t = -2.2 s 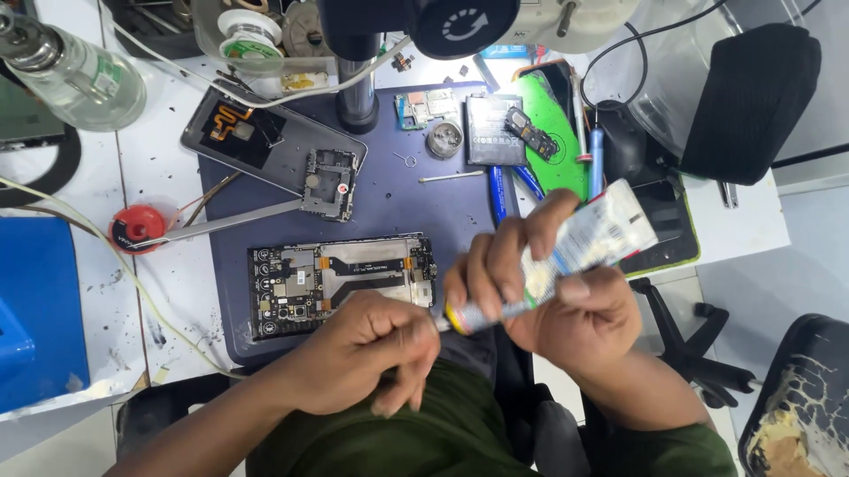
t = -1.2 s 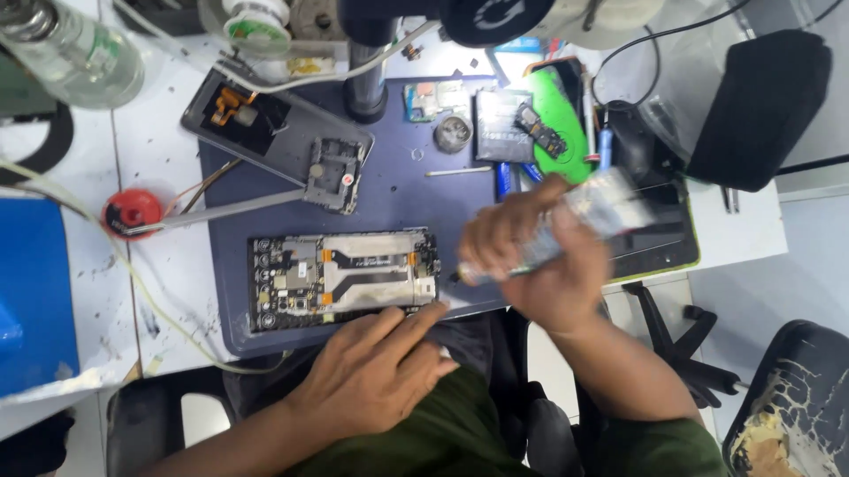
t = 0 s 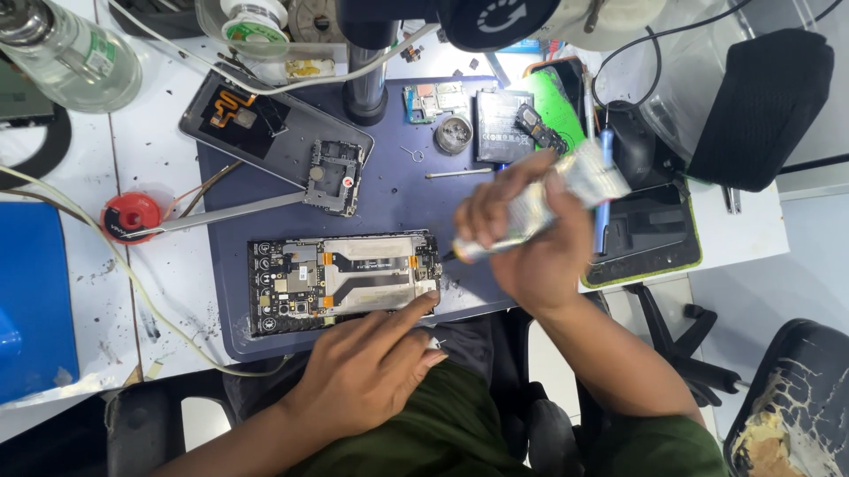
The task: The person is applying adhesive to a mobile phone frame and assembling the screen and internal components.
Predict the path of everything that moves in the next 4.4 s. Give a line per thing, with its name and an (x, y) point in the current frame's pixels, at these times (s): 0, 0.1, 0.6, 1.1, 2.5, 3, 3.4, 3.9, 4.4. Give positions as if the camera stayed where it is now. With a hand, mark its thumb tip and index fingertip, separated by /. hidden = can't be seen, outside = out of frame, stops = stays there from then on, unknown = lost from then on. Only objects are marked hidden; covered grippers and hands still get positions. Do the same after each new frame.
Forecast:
silver adhesive tube: (541, 204) (576, 217) (537, 255) (540, 264) (535, 298) (571, 318) (563, 319) (550, 320) (153, 145)
small white tube cap: (434, 344) (420, 325) hidden hidden hidden hidden hidden hidden hidden
left hand: (442, 354)/(414, 345) (430, 337)/(414, 318) (422, 325)/(407, 307) (421, 322)/(405, 307) (416, 326)/(442, 318) (470, 354)/(475, 372) (553, 358)/(566, 360) (498, 363)/(473, 289) (157, 194)/(118, 190)
right hand: (547, 181)/(513, 206) (593, 187)/(554, 212) (547, 224)/(521, 249) (539, 239)/(510, 268) (539, 281)/(512, 300) (561, 355)/(556, 318) unknown

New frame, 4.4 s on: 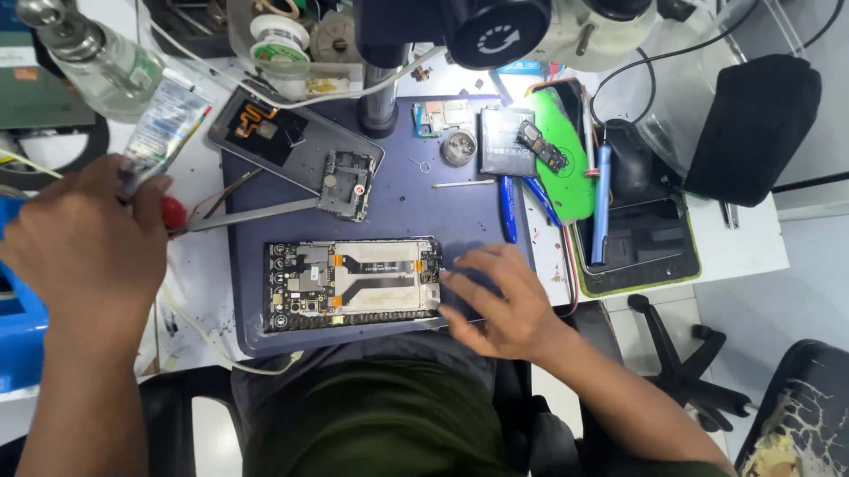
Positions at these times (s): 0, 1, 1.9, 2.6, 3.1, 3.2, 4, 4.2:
left hand: (160, 181)/(123, 175) (422, 310)/(415, 276) (419, 306)/(426, 271) (420, 303)/(425, 273) (410, 300)/(419, 276) (412, 300)/(421, 274) (421, 306)/(426, 271) (424, 304)/(425, 272)
right hand: (441, 310)/(448, 276) (438, 305)/(438, 265) (443, 305)/(438, 271) (435, 310)/(433, 256) (417, 329)/(429, 258) (421, 326)/(425, 256) (460, 312)/(450, 265) (450, 312)/(440, 268)

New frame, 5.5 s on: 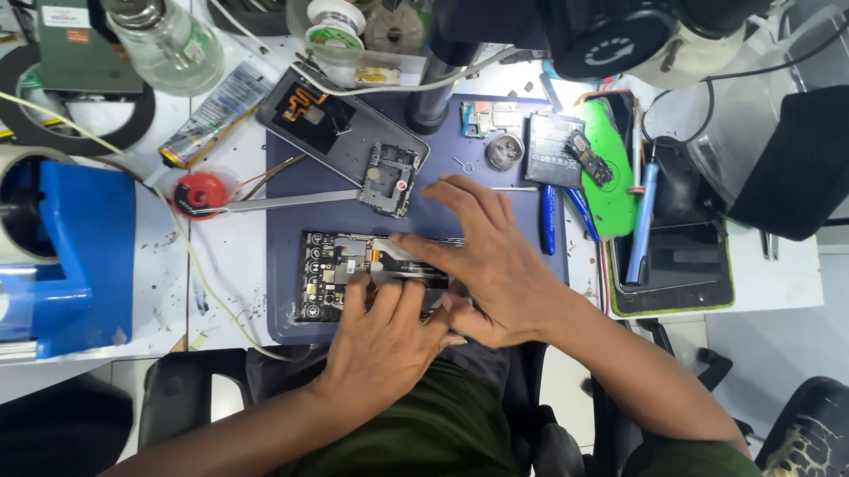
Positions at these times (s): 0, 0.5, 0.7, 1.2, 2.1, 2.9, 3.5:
left hand: (462, 335)/(440, 305) (458, 334)/(453, 286) (461, 332)/(458, 278) (463, 329)/(459, 279) (467, 333)/(464, 288) (461, 333)/(458, 296) (461, 328)/(455, 297)
right hand: (444, 293)/(393, 242) (447, 283)/(412, 242) (473, 287)/(438, 242) (482, 317)/(463, 242) (488, 337)/(483, 281) (466, 291)/(444, 234) (468, 294)/(442, 241)

